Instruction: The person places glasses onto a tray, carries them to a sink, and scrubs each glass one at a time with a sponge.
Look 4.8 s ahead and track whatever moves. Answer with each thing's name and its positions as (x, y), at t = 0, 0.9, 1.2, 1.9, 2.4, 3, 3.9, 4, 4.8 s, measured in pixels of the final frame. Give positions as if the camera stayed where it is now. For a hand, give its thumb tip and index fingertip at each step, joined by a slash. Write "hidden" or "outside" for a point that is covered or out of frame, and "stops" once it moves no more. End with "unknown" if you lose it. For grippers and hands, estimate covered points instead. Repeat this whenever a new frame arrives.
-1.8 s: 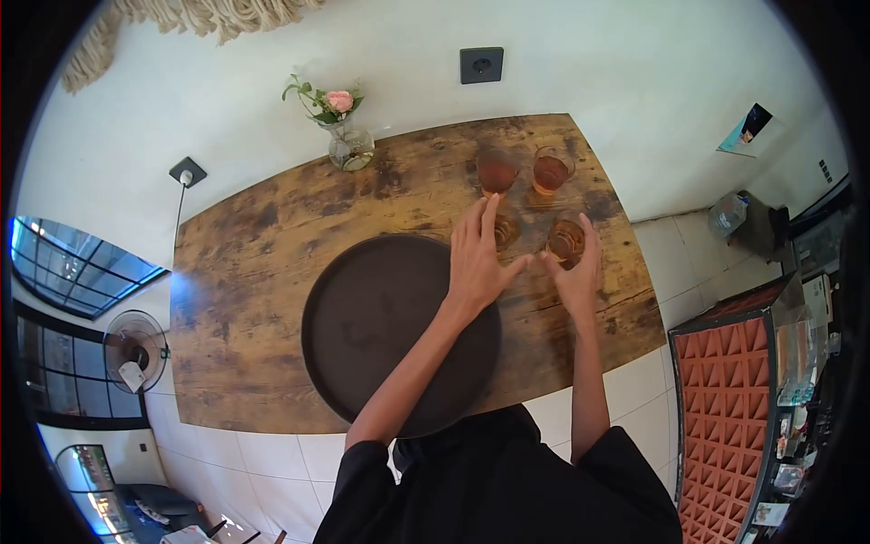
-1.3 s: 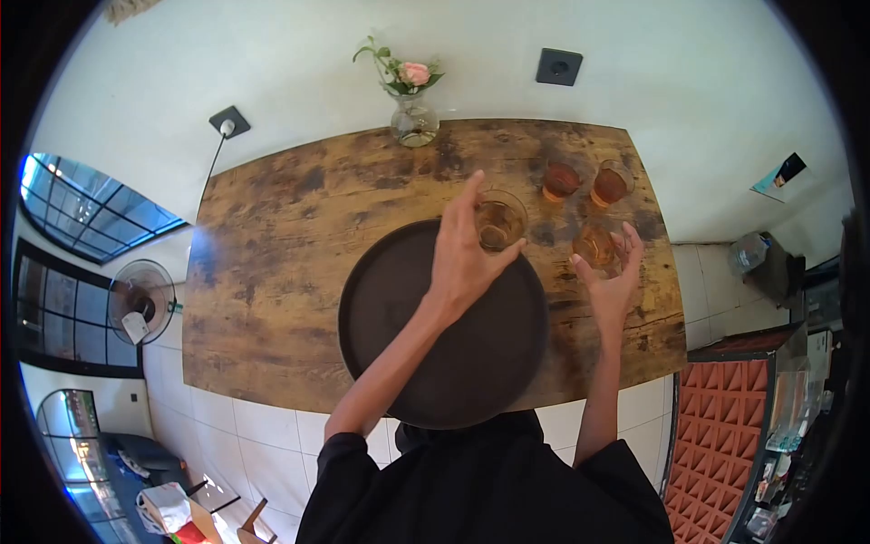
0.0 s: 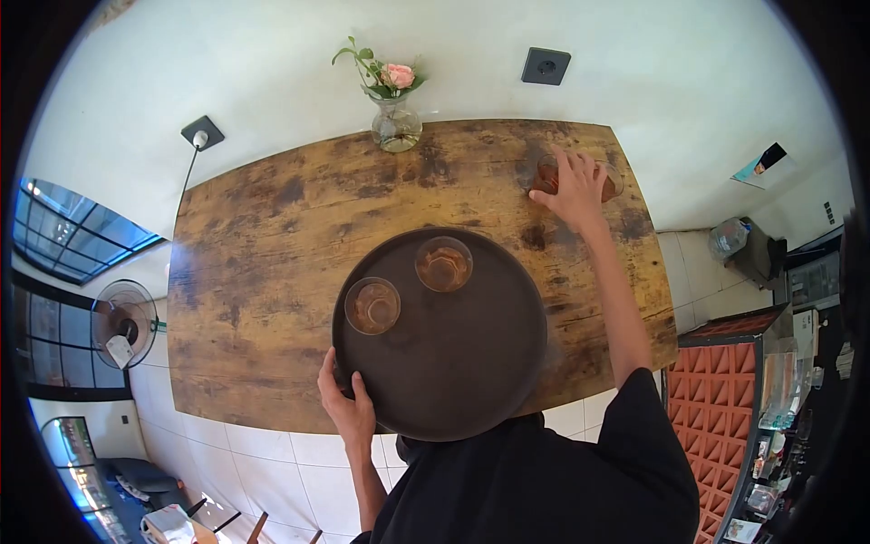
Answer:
round dark brown tray: (440, 333) (446, 308) (446, 306) (449, 309) (452, 314) (452, 315) (473, 325) (490, 330) (685, 391)
glass for amber drink: (372, 305) (372, 305) (372, 305) (372, 305) (372, 305) (372, 305) (419, 351) (437, 360) (697, 401)
glass for amber drink: (444, 264) (444, 264) (444, 264) (444, 264) (444, 264) (444, 264) (452, 260) (475, 265) (723, 347)
glass for reddish-brown drink: (546, 178) (478, 318) (479, 325) (471, 344) (471, 344) (471, 344) (515, 370) (540, 382) (741, 424)
glass for reddish-brown drink: (605, 185) (605, 185) (605, 185) (573, 183) (478, 257) (485, 257) (531, 270) (553, 279) (730, 366)
left hand: (353, 374)/(325, 350) (349, 361)/(339, 351) (354, 358)/(343, 345) (346, 335)/(339, 322) (345, 312)/(341, 299) (352, 305)/(344, 303) (371, 301)/(372, 299) (390, 302)/(391, 299) (691, 358)/(683, 344)
right hand: (542, 187)/(557, 145) (477, 343)/(467, 288) (487, 352)/(472, 287) (563, 192)/(582, 150) (477, 287)/(466, 229) (548, 313)/(557, 293) (587, 323)/(587, 317) (607, 332)/(606, 326) (745, 416)/(744, 409)

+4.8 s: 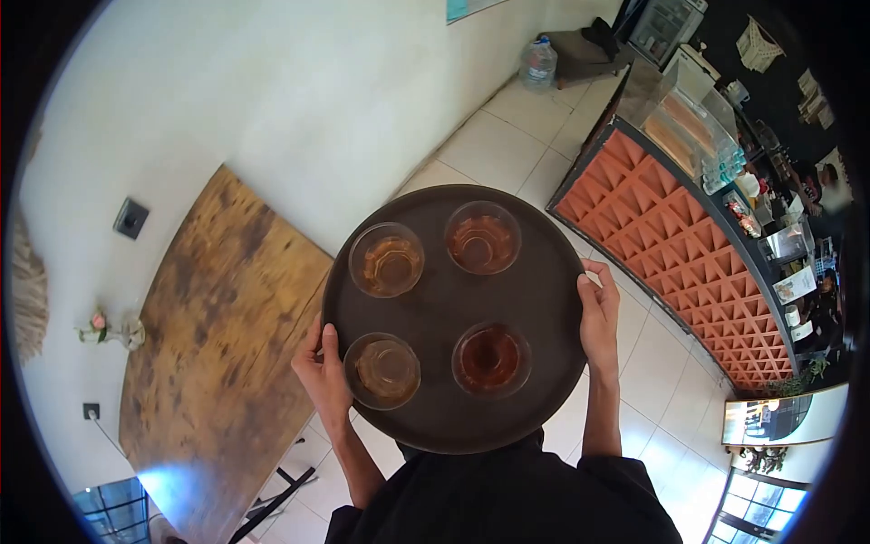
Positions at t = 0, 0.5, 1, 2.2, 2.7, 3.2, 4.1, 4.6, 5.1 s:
round dark brown tray: (455, 318) (535, 137) (544, 37) (613, 4) (653, 20) (691, 42) (755, 107) (780, 144) (794, 178)
glass for amber drink: (382, 370) (526, 76) outside outside outside (691, 23) (757, 91) (781, 130) (796, 165)
glass for amber drink: (386, 260) (528, 44) outside outside outside (697, 26) (763, 95) (787, 135) (801, 168)
glass for reddish-brown drink: (491, 359) (573, 124) (565, 21) outside (658, 14) (695, 36) (758, 102) (783, 140) (797, 176)
glass for reddish-brown drink: (483, 238) (553, 115) (560, 37) (625, 11) (661, 27) (698, 51) (760, 116) (786, 154) (797, 186)
left hand: (329, 328)/(326, 313) (444, 128)/(437, 128) (490, 18)/(488, 22) outside (634, 5)/(634, 7) (676, 28)/(676, 29) (747, 94)/(746, 95) (775, 133)/(775, 134) (788, 165)/(787, 165)
right hand: (586, 277)/(577, 266) (615, 135)/(612, 133) (601, 52)/(599, 51) (641, 20)/(642, 21) (674, 34)/(674, 36) (707, 57)/(708, 58) (765, 121)/(766, 123) (787, 157)/(788, 159) (801, 193)/(801, 194)

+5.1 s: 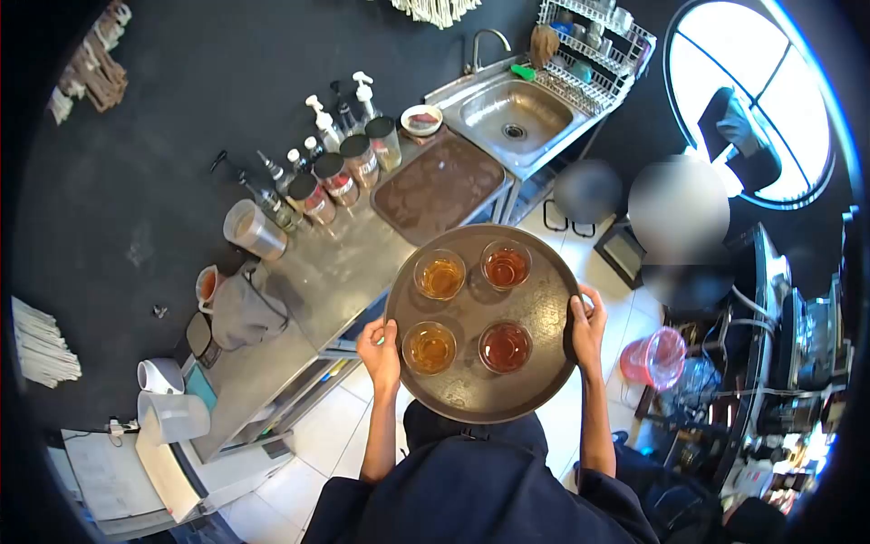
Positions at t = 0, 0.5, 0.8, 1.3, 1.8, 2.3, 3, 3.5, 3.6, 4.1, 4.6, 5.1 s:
round dark brown tray: (483, 324) (488, 188) (486, 170) (492, 154) (493, 150) (492, 164) stops
glass for amber drink: (430, 347) (462, 215) (470, 196) (488, 175) (493, 171) (492, 188) (488, 198) (490, 191) stops
glass for amber drink: (439, 275) (452, 153) (453, 144) (465, 134) (469, 133) (464, 155) (461, 166) (463, 159) stops
glass for reddish-brown drink: (504, 347) (511, 212) (508, 189) (512, 169) (512, 167) (512, 160) (537, 117) (536, 126) (534, 126) (528, 119) (536, 120) (536, 120)
glass for reddish-brown drink: (504, 265) (490, 152) (481, 142) (480, 135) (480, 136) (475, 153) (471, 164) (472, 159) (473, 157) (475, 153) (483, 123) (523, 105)
left hand: (390, 320)/(387, 318) (430, 212)/(424, 214) (439, 194)/(434, 196) (460, 183)/(457, 186) (465, 181)/(463, 188) (464, 184)/(461, 194) (464, 192)/(460, 203) (466, 184)/(464, 194) stops
right hand: (575, 298)/(574, 288) (541, 160)/(538, 156) (526, 143)/(524, 140) (513, 124)/(511, 121) (510, 121)/(507, 119) (527, 150)/(509, 132) (535, 109)/(538, 101) (537, 125)/(538, 113) (538, 126)/(533, 113) (524, 117)/(517, 101) (489, 130)/(480, 113) (522, 112)/(524, 102)

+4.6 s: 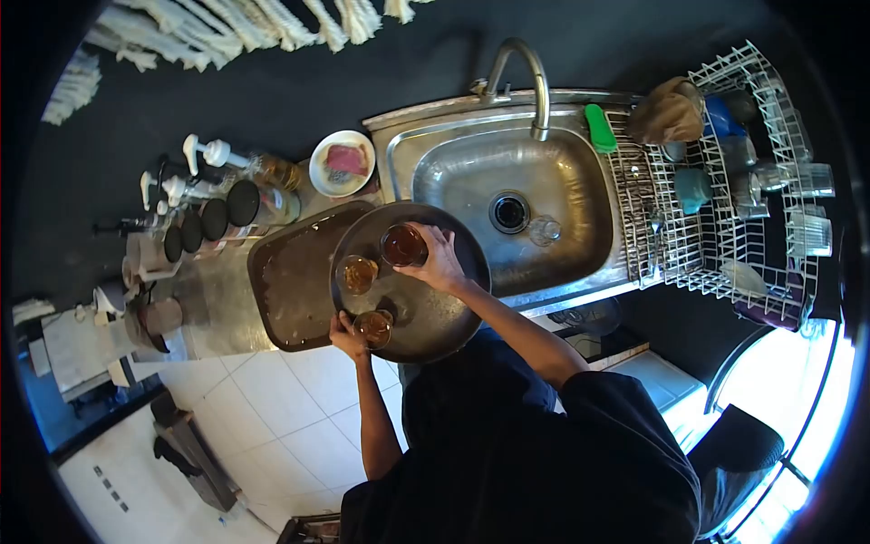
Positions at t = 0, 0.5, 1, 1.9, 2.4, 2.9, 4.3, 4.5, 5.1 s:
round dark brown tray: (411, 282) (410, 282) (410, 282) (409, 282) (410, 283) (409, 283) (408, 282) (404, 282) (406, 300)
glass for amber drink: (372, 328) (371, 327) (373, 327) (377, 326) (371, 328) (371, 329) (385, 315) (431, 259) (514, 184)
glass for amber drink: (357, 273) (356, 273) (356, 273) (358, 272) (423, 229) (568, 191) (552, 199) stops
glass for reddish-brown drink: (404, 245) (519, 224) (510, 237) (496, 245) stops
left hand: (341, 311)/(342, 312) (342, 310)/(341, 311) (341, 310)/(341, 309) (341, 312)/(343, 316) (342, 311)/(339, 311) (342, 311)/(341, 313) (338, 312)/(338, 313) (336, 311)/(336, 312) (331, 332)/(333, 327)
right hand: (401, 270)/(412, 222) (504, 240)/(531, 215) (507, 255)/(516, 225) (389, 293)/(368, 245) (412, 257)/(425, 212) (561, 212)/(577, 189) (388, 341)/(383, 296) (422, 285)/(440, 238) (499, 196)/(510, 169)

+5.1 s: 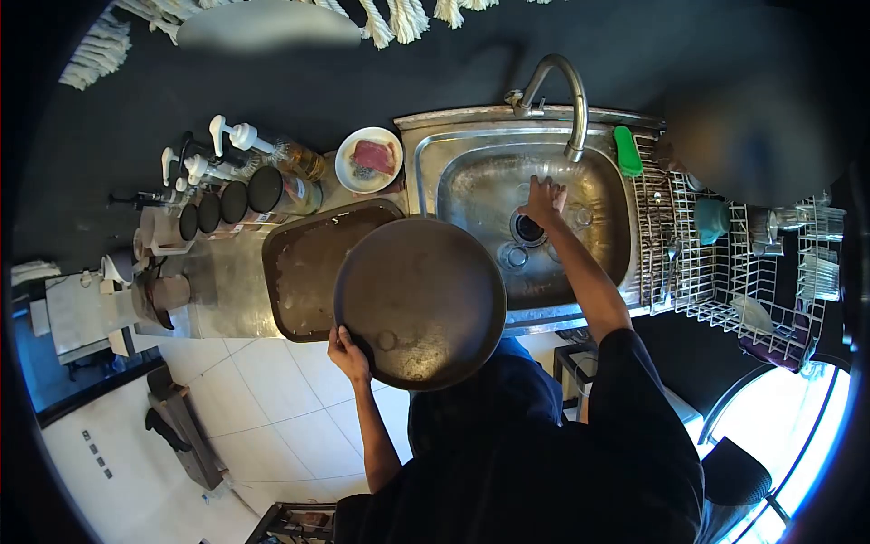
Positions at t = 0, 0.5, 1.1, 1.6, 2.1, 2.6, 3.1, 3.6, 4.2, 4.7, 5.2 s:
round dark brown tray: (420, 303) (391, 319) (304, 340) (208, 406) (189, 465) (191, 493) (207, 523) outside outside outside outside
glass for amber drink: (538, 199) (510, 202) hidden hidden hidden hidden hidden hidden hidden hidden hidden
left hand: (341, 327)/(344, 322) (313, 367)/(316, 360) (247, 385)/(254, 379) (198, 461)/(199, 449) (211, 507)/(207, 497) (213, 522)/(209, 516) (216, 542)/(216, 540) outside outside outside outside
right hand: (522, 208)/(535, 182) (506, 212)/(514, 180) (320, 303)/(330, 294) (183, 367)/(190, 362) (156, 436)/(163, 435) (161, 479)/(165, 479) (177, 511)/(184, 514) (197, 539)/(199, 539) outside outside (196, 538)/(193, 535)

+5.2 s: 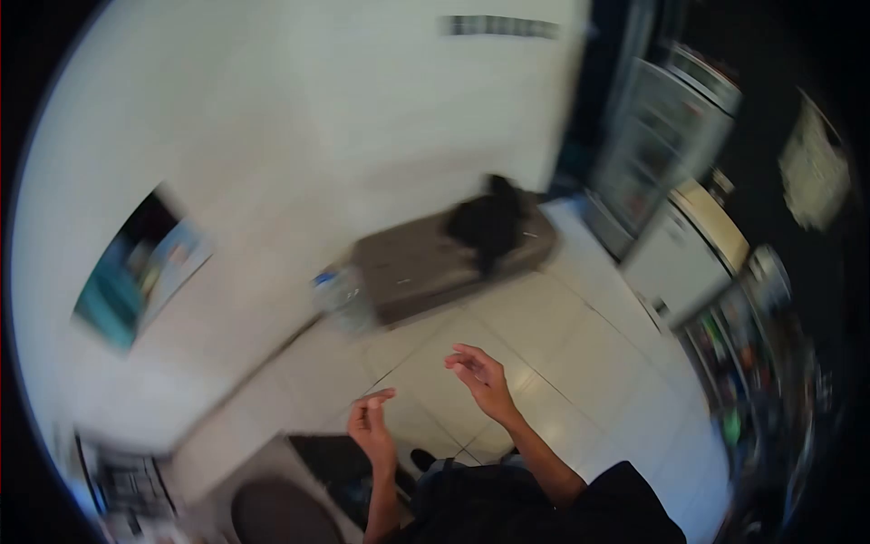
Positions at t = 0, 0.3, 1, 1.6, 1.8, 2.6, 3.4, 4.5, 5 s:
left hand: (376, 400)/(383, 396) (659, 361)/(656, 351) (782, 368)/(782, 363) (803, 440)/(804, 438) unknown
right hand: (458, 368)/(456, 348) (685, 383)/(685, 373) (785, 397)/(785, 395) (794, 457)/(793, 456) unknown

